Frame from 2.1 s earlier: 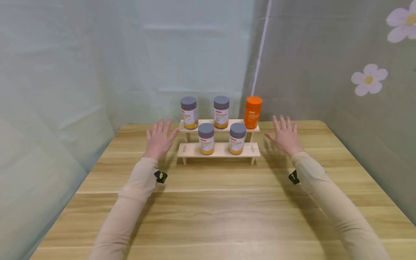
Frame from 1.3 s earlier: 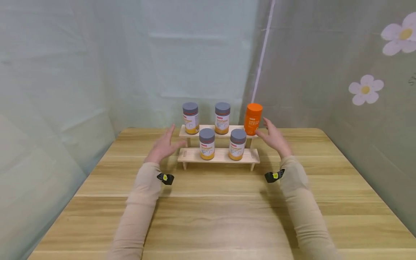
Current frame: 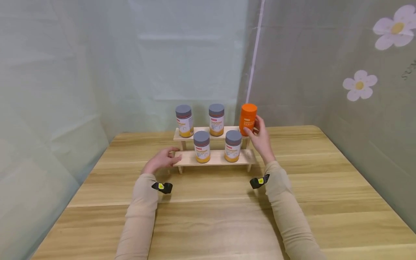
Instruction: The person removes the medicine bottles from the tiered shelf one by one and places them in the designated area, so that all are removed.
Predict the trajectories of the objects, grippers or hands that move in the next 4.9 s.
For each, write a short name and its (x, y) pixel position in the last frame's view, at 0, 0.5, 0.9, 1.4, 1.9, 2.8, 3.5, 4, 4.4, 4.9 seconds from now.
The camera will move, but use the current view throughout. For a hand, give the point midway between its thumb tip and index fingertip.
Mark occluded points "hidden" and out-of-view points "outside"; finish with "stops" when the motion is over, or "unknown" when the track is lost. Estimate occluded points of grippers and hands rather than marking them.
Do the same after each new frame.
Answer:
orange medicine bottle: (248, 120) (250, 119) (259, 117) (279, 116) (287, 119) (278, 125) (267, 133) (264, 138) stops
right hand: (243, 121) (245, 120) (255, 117) (274, 117) (282, 120) (272, 127) (262, 136) (258, 139) stops

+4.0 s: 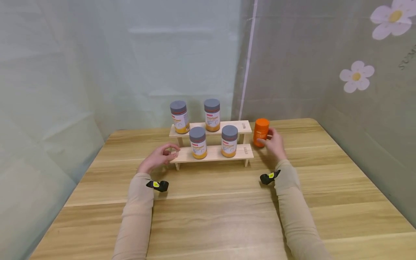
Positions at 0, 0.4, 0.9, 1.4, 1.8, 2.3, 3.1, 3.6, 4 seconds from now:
right hand: (255, 134) (255, 136) (255, 136) (255, 135) (255, 135) (259, 131) (256, 119) (237, 118) (235, 116)

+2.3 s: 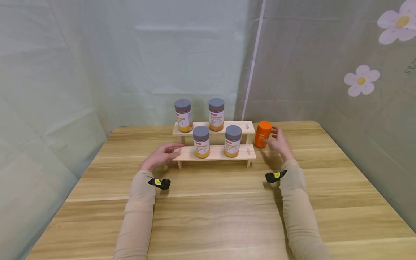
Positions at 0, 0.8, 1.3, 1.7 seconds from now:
right hand: (262, 132) (260, 120) (241, 118) (239, 116)

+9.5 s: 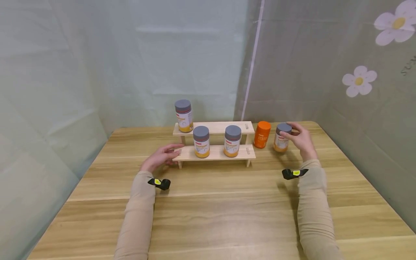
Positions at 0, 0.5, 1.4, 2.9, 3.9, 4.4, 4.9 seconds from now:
right hand: (278, 126) (280, 127) (283, 128) (281, 122) (272, 114) (260, 117) (248, 120)

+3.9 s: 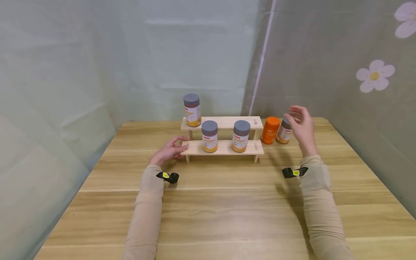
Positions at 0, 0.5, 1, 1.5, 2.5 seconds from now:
right hand: (282, 110) (270, 113) (257, 115) (246, 106) (217, 98)

